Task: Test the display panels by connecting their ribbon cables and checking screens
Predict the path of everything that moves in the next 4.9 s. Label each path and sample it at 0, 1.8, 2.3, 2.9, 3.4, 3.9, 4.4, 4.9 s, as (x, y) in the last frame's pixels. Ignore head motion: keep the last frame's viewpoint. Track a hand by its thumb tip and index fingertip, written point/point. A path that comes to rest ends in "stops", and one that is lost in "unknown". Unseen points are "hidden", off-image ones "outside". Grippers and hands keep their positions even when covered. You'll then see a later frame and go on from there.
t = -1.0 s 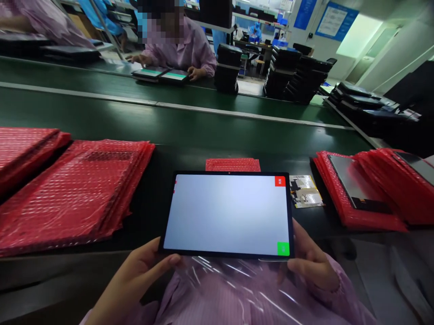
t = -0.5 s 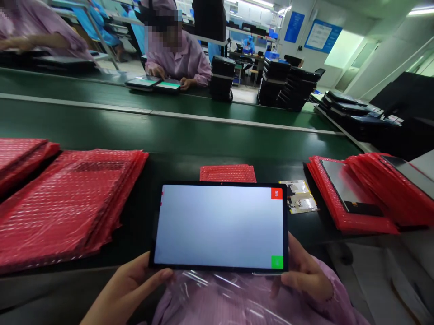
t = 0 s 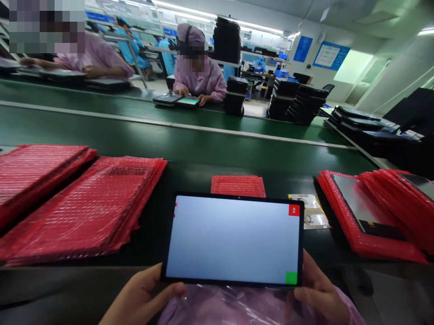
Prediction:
display panel: (233, 240) (236, 233) (232, 232) (231, 231) (231, 228) (233, 225) (230, 225) (240, 225)
right hand: (297, 297)/(292, 245) (289, 280)/(284, 236) (285, 280)/(282, 234) (285, 276)/(283, 233) (279, 255)/(281, 224) (279, 227)/(271, 221) (308, 205)/(299, 197) (293, 226)/(286, 216)

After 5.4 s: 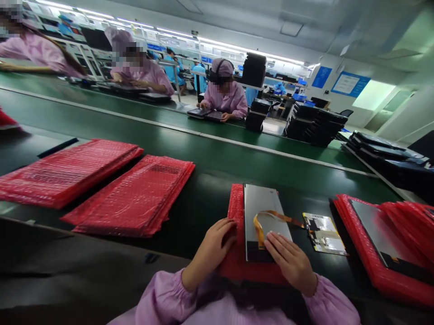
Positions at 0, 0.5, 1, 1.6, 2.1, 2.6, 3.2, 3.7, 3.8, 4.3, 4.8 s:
gold ribbon cable: (273, 214) (270, 215) (270, 208) (274, 209) (272, 210) (271, 209) (276, 207) (335, 227) (336, 249) stops
blue pen: hidden (287, 235) (287, 227) (294, 244) (282, 247) (285, 246) hidden hidden hidden hidden hidden
left hand: (235, 237)/(239, 226) (257, 234)/(258, 214) (253, 222)/(258, 204) (252, 205)/(255, 195) (253, 207)/(257, 199) (253, 206)/(257, 199) (256, 206)/(259, 199) (234, 217)/(231, 213) (234, 221)/(230, 219) (237, 221)/(234, 226) (253, 222)/(251, 217)
right hand: (279, 257)/(266, 245) (254, 269)/(254, 252) (283, 232)/(286, 224) (287, 239)/(284, 242) (260, 234)/(269, 252) (264, 234)/(272, 254) (303, 231)/(302, 217) (321, 228)/(314, 224) (292, 238)/(289, 231) (274, 253)/(270, 241) (301, 243)/(293, 232)

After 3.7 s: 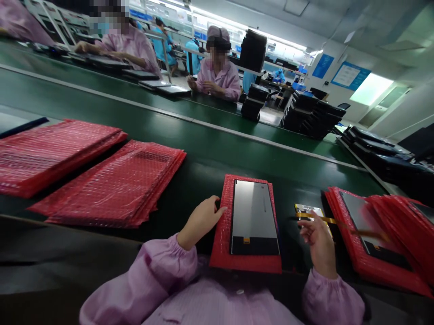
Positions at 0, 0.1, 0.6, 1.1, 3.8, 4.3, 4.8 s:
display panel: (254, 218) (254, 218) (253, 216) (256, 216) (378, 229) stops
display panel: hidden hidden hidden hidden (199, 233) (239, 244) (241, 230)
red bubble wrap sleeve: (246, 224) (246, 224) (245, 223) (250, 226) (370, 235) stops
red bubble wrap sleeve: (117, 181) (117, 181) (117, 181) (117, 181) (208, 224) (237, 239) (227, 229)
gold ribbon cable: (327, 219) (324, 240) stops
left hand: (226, 208)/(223, 203) (226, 212)/(222, 209) (229, 211)/(226, 217) (245, 213)/(244, 208) (172, 193)/(173, 192) (204, 206)/(205, 208) (208, 208)/(208, 210)
right hand: (312, 220)/(306, 215) (284, 229)/(281, 221) (264, 243)/(261, 231) (292, 234)/(285, 223) (270, 220)/(268, 221) unknown

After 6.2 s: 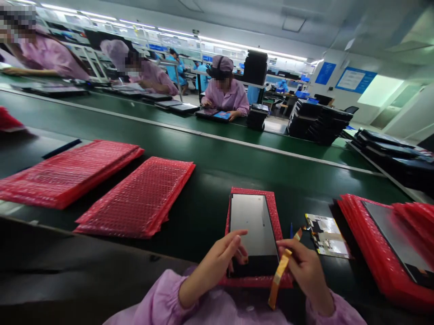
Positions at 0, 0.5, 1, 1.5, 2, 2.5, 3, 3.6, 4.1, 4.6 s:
gold ribbon cable: (284, 260) (272, 219) (269, 213) (273, 213) (281, 225) (278, 231) (270, 226) (270, 227) (267, 229) (271, 227)
left hand: (241, 235)/(247, 233) (244, 239)/(243, 241) (236, 221)/(239, 217) (236, 208)/(243, 203) (250, 238)/(251, 239) (244, 272)/(247, 251) (247, 255)/(249, 256) (244, 253)/(247, 257) (244, 254)/(247, 257) (242, 281)/(238, 230)
right hand: (283, 249)/(278, 244) (263, 257)/(256, 254) (250, 265)/(242, 265) (248, 263)/(240, 263) (261, 241)/(251, 240) (252, 246)/(249, 246) (252, 248)/(250, 247) (322, 237)/(324, 230) (300, 254)/(299, 248) (258, 252)/(261, 252)

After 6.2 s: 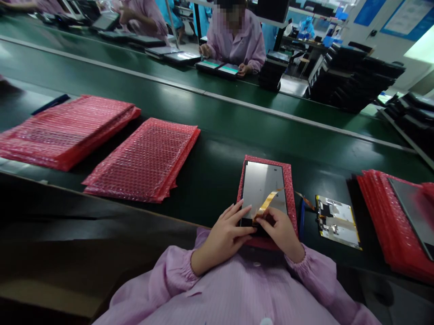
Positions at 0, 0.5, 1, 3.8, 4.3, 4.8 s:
left hand: (247, 235)/(258, 232) (247, 235)/(258, 232) (246, 235)/(257, 229) (173, 224)/(180, 232) (215, 221)/(219, 225) (233, 288)/(225, 291)
right hand: (258, 218)/(259, 221) (258, 218)/(258, 220) (257, 220)/(256, 221) (274, 244)/(268, 237) (226, 246)/(225, 232) (244, 234)/(241, 228)

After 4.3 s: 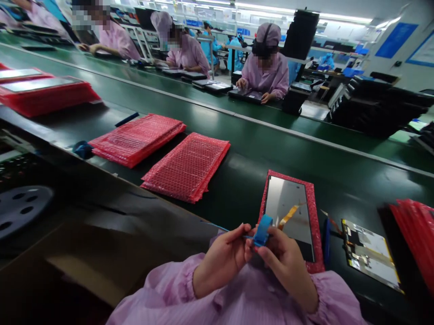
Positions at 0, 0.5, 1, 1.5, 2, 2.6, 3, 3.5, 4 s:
display panel: (288, 215) (288, 215) (288, 215) (288, 215) (286, 215) (307, 208) (309, 221) (293, 190) (288, 191)
gold ribbon cable: (290, 215) (290, 215) (290, 215) (290, 215) (290, 215) (345, 215) hidden hidden hidden
left hand: (242, 226)/(249, 228) (267, 285)/(257, 289) (281, 217)/(287, 205) (283, 196)/(286, 188) (267, 216)/(269, 206) (278, 227)/(281, 218) (273, 245)/(280, 241) (290, 208)/(296, 228) (284, 208)/(293, 231)
right hand: (257, 248)/(253, 236) (274, 240)/(269, 235) (269, 251)/(264, 249) (258, 266)/(248, 253) (285, 246)/(294, 224) (322, 248)/(318, 226) (345, 262)/(333, 250) (271, 269)/(257, 247) (252, 272)/(240, 251)

